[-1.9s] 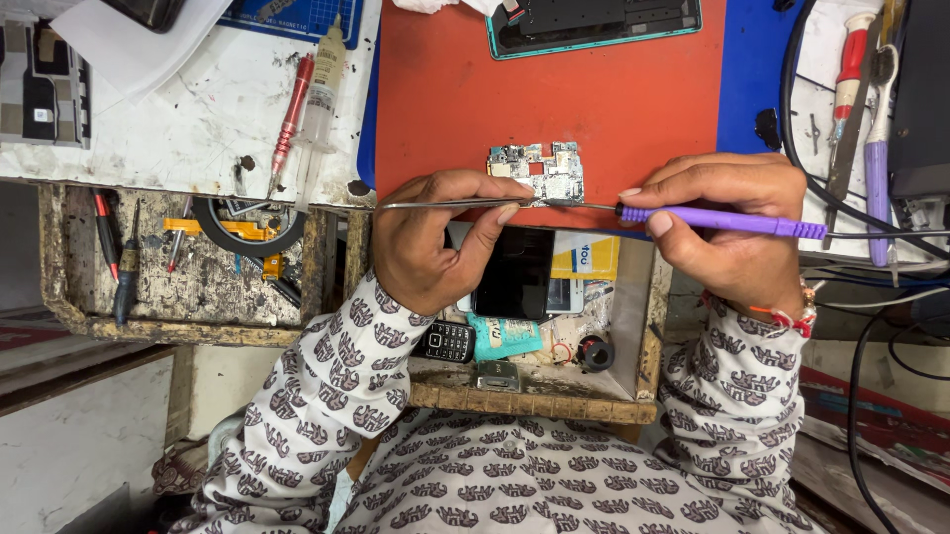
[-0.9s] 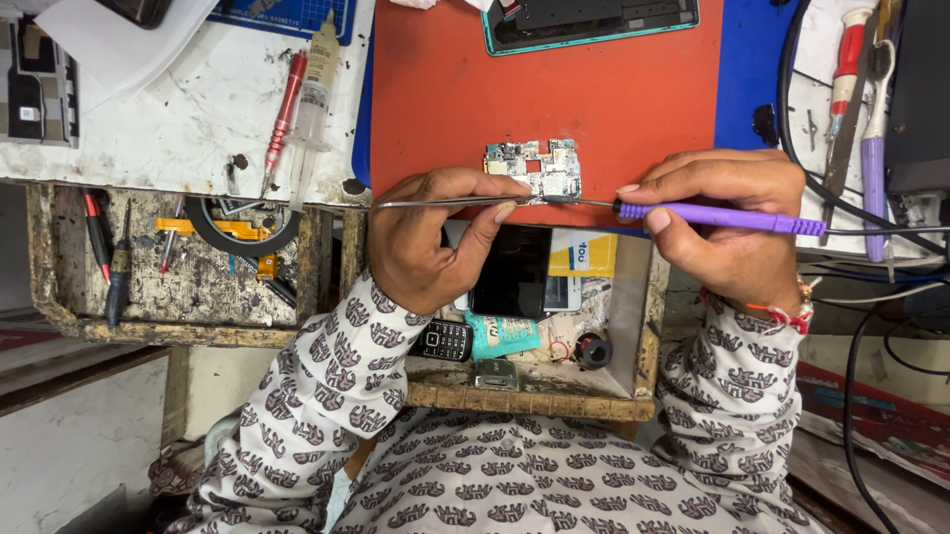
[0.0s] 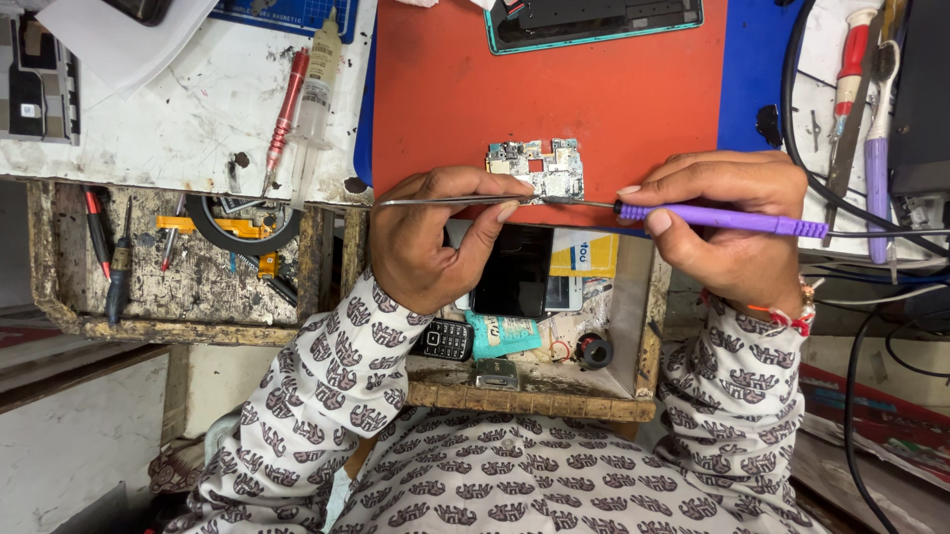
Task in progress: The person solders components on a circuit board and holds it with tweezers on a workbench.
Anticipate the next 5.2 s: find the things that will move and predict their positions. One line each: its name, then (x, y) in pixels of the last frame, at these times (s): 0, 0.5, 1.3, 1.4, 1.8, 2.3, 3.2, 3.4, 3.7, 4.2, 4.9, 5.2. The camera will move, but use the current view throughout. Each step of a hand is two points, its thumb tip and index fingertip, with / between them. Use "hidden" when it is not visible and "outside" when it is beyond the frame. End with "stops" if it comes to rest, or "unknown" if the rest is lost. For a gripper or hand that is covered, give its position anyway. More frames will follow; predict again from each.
purple soldering iron: (701, 215) (727, 211) (710, 208) (708, 211) (704, 210) (724, 194) (722, 206) (714, 207) (718, 209) (734, 209) (650, 264) (656, 270)
metal tweezers: (456, 200) (456, 201) (452, 217) (452, 218) (460, 219) (439, 192) (447, 193) (446, 195) (447, 195) (447, 191) (458, 197) (452, 191)
left hand: (511, 203)/(499, 184) (509, 205)/(497, 184) (508, 203)/(490, 186) (507, 202)/(487, 186) (506, 198)/(486, 185) (495, 205)/(483, 173) (502, 205)/(490, 175) (501, 205)/(492, 173) (502, 204)/(494, 172) (504, 202)/(488, 175) (504, 214)/(494, 185) (504, 210)/(496, 178)
right hand: (653, 212)/(638, 185) (682, 200)/(665, 188) (664, 200)/(655, 186) (661, 199)/(652, 187) (647, 207)/(650, 186) (695, 198)/(670, 176) (695, 210)/(684, 185) (691, 212)/(680, 187) (693, 209)/(685, 185) (705, 199)/(697, 170) (647, 220)/(664, 190) (624, 235)/(645, 220)

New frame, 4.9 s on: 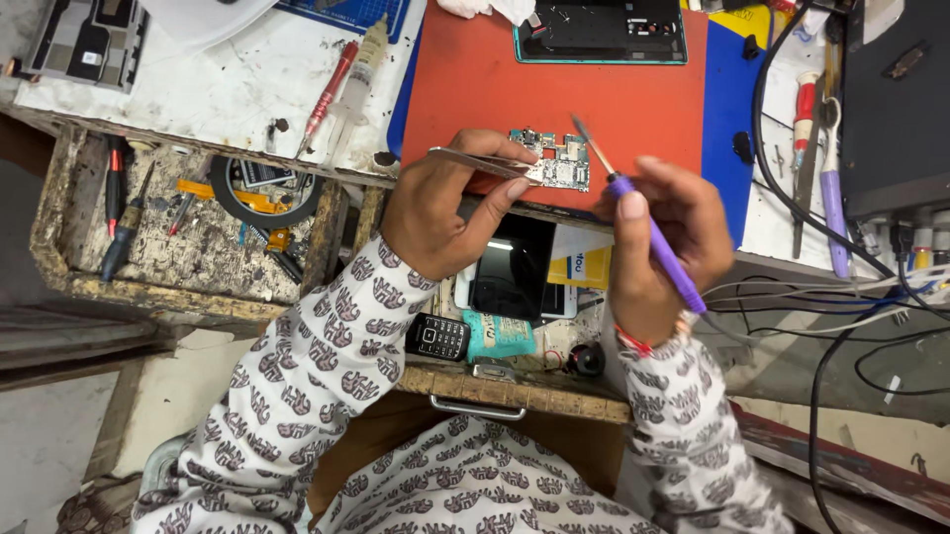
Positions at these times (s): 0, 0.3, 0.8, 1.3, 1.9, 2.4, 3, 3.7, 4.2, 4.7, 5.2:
purple soldering iron: (649, 230) (653, 241) (644, 261) (652, 262) (671, 264) (673, 262) (677, 266) (672, 263) (673, 260) (673, 254) (667, 254)
right hand: (647, 188)/(659, 165) (624, 210)/(642, 197) (611, 224)/(631, 228) (624, 222)/(641, 225) (639, 217)/(657, 237) (642, 215)/(658, 235) (645, 218)/(660, 237) (644, 217)/(660, 237) (645, 215)/(658, 234) (646, 209)/(657, 229) (638, 206)/(651, 228)

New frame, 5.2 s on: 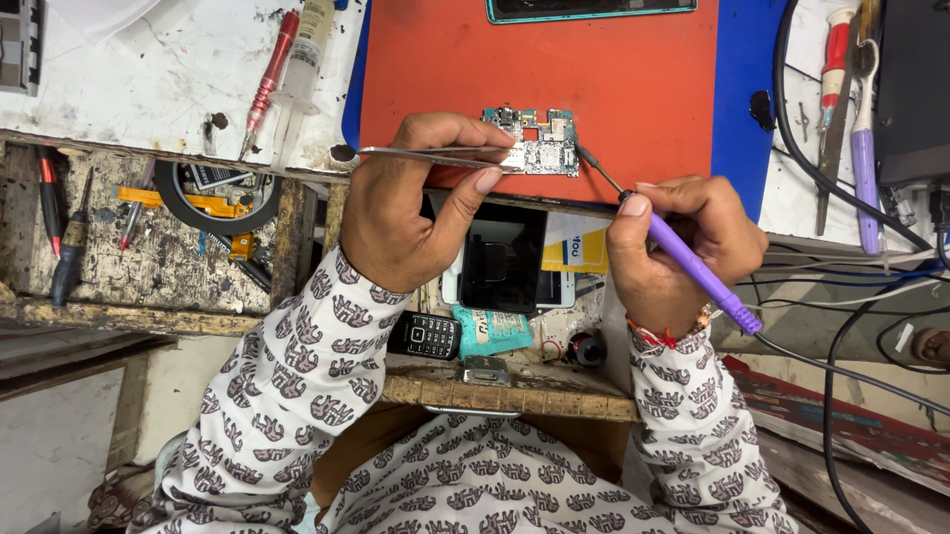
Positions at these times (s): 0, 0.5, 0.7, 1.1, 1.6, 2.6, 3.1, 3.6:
purple soldering iron: (671, 243) (671, 243) (673, 243) (673, 241) (672, 243) (671, 246) (684, 258) (748, 279)
metal tweezers: (436, 156) (436, 156) (436, 156) (436, 154) (436, 155) (430, 155) (448, 142) (437, 137)
left hand: (494, 171)/(482, 135) (494, 169)/(482, 137) (494, 169)/(482, 137) (494, 169)/(482, 136) (494, 169)/(482, 137) (489, 166)/(474, 129) (495, 154)/(471, 110) (501, 147)/(481, 112)
right hand: (637, 188)/(653, 213) (637, 190)/(653, 211) (641, 188)/(656, 213) (641, 188)/(654, 210) (640, 190)/(653, 211) (640, 197)/(651, 203) (655, 198)/(668, 204) (674, 284)/(700, 221)

